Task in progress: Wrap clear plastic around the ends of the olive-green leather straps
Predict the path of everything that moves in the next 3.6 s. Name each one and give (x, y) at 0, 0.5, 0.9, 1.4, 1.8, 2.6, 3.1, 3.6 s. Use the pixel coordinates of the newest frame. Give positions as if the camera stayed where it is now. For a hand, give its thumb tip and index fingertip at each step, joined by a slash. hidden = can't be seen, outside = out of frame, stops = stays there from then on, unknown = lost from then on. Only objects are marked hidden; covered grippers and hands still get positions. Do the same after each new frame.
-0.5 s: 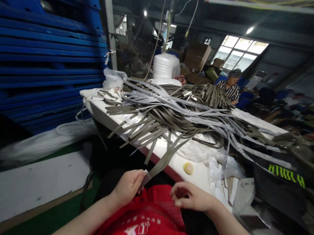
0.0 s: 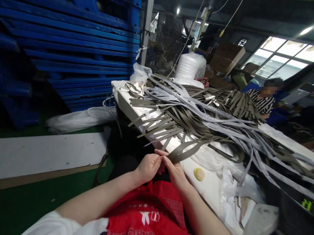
olive-green leather strap: (189, 145) (195, 143) (211, 141) (200, 148) (209, 143) (214, 136) (231, 117) (214, 115)
left hand: (165, 157)/(162, 172) (171, 156)/(168, 172) (170, 163)/(165, 177) (170, 161)/(166, 173) (185, 142)/(177, 153) (208, 132)/(197, 143) (246, 94)/(224, 116) (269, 49)/(235, 95)
right hand: (167, 156)/(160, 152) (175, 146)/(163, 148) (201, 136)/(193, 133) (194, 142)/(184, 144) (216, 136)/(194, 133) (251, 103)/(226, 109) outside/(266, 57) unknown

